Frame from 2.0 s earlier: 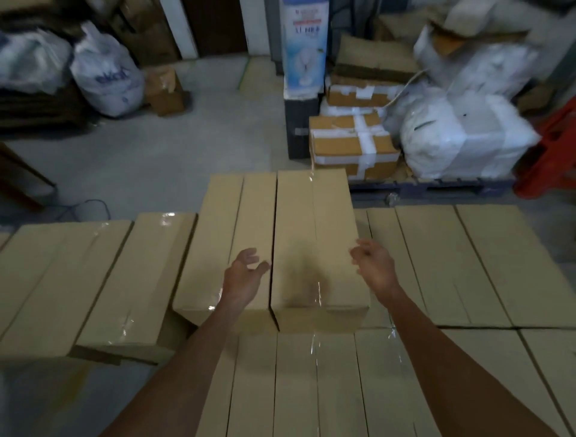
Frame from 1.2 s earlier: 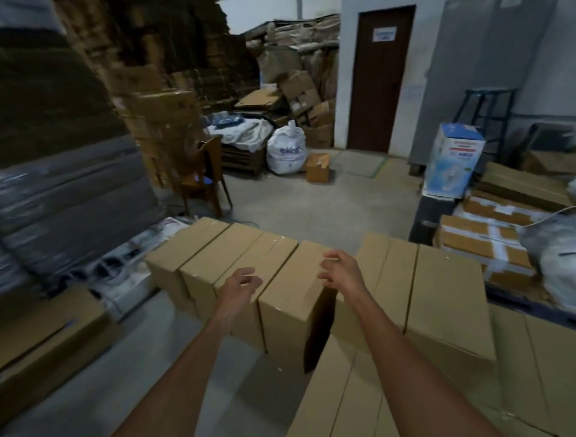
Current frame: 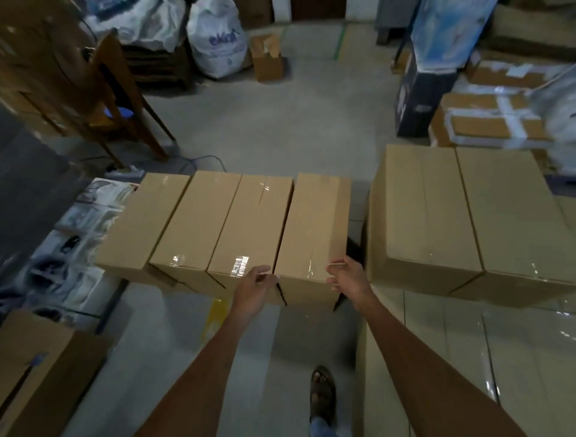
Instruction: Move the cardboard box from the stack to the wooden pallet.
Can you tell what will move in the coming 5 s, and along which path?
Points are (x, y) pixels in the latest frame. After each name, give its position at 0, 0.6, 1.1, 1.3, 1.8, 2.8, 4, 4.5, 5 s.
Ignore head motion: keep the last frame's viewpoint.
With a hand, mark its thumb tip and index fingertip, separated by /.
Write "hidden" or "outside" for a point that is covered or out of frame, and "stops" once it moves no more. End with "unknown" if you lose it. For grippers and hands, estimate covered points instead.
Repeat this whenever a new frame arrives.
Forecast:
taped brown cardboard box: (313, 232) (313, 232) (323, 230) (327, 234) (334, 191) (429, 254) outside outside outside
left hand: (280, 276)/(274, 270) (295, 254)/(285, 243) (300, 252)/(288, 236) (305, 255)/(295, 238) (308, 191)/(298, 170) (326, 347)/(303, 223) unknown
right hand: (327, 267)/(329, 263) (332, 246)/(351, 239) (340, 251)/(345, 249) (343, 252)/(350, 250) (364, 194)/(366, 191) outside unknown

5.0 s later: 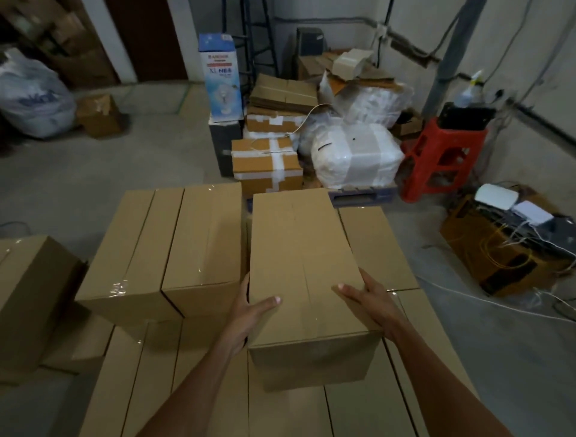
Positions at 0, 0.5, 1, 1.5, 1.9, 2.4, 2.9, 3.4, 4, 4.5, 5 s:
taped brown cardboard box: (306, 278) (287, 237) (278, 231) (275, 236) (269, 238) stops
taped brown cardboard box: (32, 297) (32, 297) (32, 297) (32, 297) (32, 297) (32, 297) (32, 297) (32, 297) (32, 297) (32, 297) (49, 302)
left hand: (282, 301)/(258, 273) (272, 255)/(255, 240) (265, 251)/(247, 236) (254, 256)/(244, 245) (227, 240)/(220, 232) outside outside outside outside outside outside
right hand: (340, 286)/(343, 273) (308, 247)/(315, 235) (298, 245)/(305, 236) (305, 244)/(310, 239) (275, 219)/(272, 219) (121, 282)/(115, 279) outside outside outside outside outside/(9, 310)

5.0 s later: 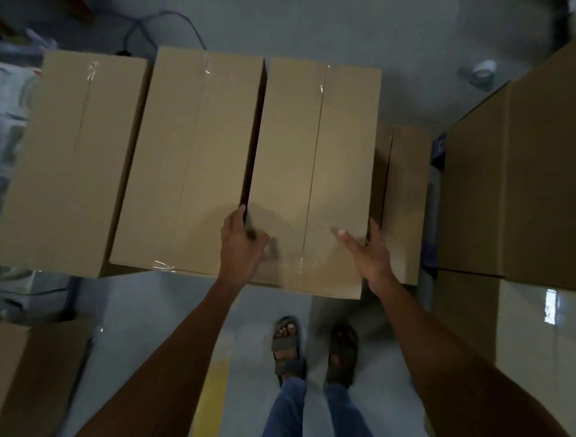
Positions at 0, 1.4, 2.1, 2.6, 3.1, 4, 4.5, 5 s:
taped brown cardboard box: (313, 178) hidden hidden hidden hidden outside outside outside

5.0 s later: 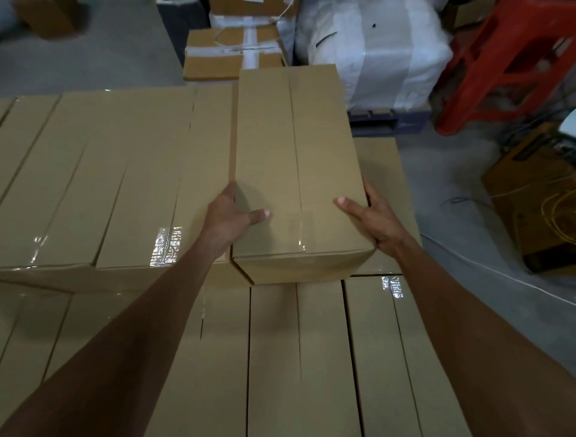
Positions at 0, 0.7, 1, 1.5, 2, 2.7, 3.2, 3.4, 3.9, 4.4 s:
left hand: (271, 214)/(249, 192) (234, 204)/(218, 188) (5, 110)/(1, 87) unknown
right hand: (338, 203)/(346, 181) (346, 195)/(348, 188) (245, 103)/(242, 94) unknown

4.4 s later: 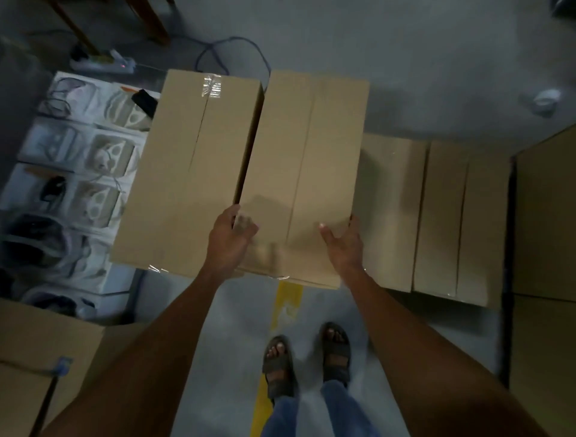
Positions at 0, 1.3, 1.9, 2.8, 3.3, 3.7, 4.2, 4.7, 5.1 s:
taped brown cardboard box: (301, 178) outside hidden hidden hidden hidden hidden hidden hidden

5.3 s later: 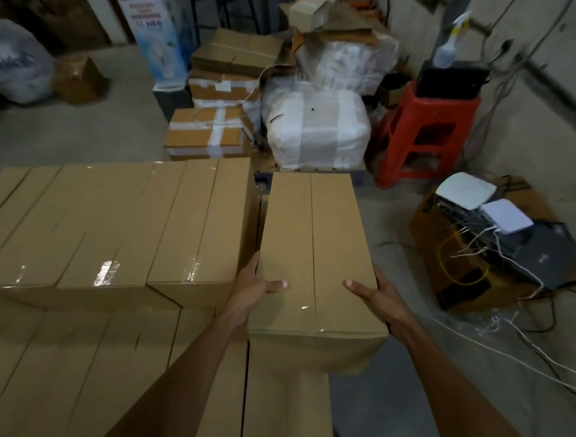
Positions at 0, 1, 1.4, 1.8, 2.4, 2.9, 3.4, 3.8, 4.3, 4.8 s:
taped brown cardboard box: (315, 266) (283, 224) (287, 229) (287, 229) (287, 229) hidden hidden hidden hidden hidden
left hand: (289, 287)/(274, 256) (262, 249)/(251, 235) (238, 239)/(231, 233) (76, 254)/(74, 241) unknown
right hand: (345, 282)/(354, 262) (305, 246)/(313, 231) (313, 224)/(312, 218) (155, 218)/(153, 211) outside outside outside outside outside outside

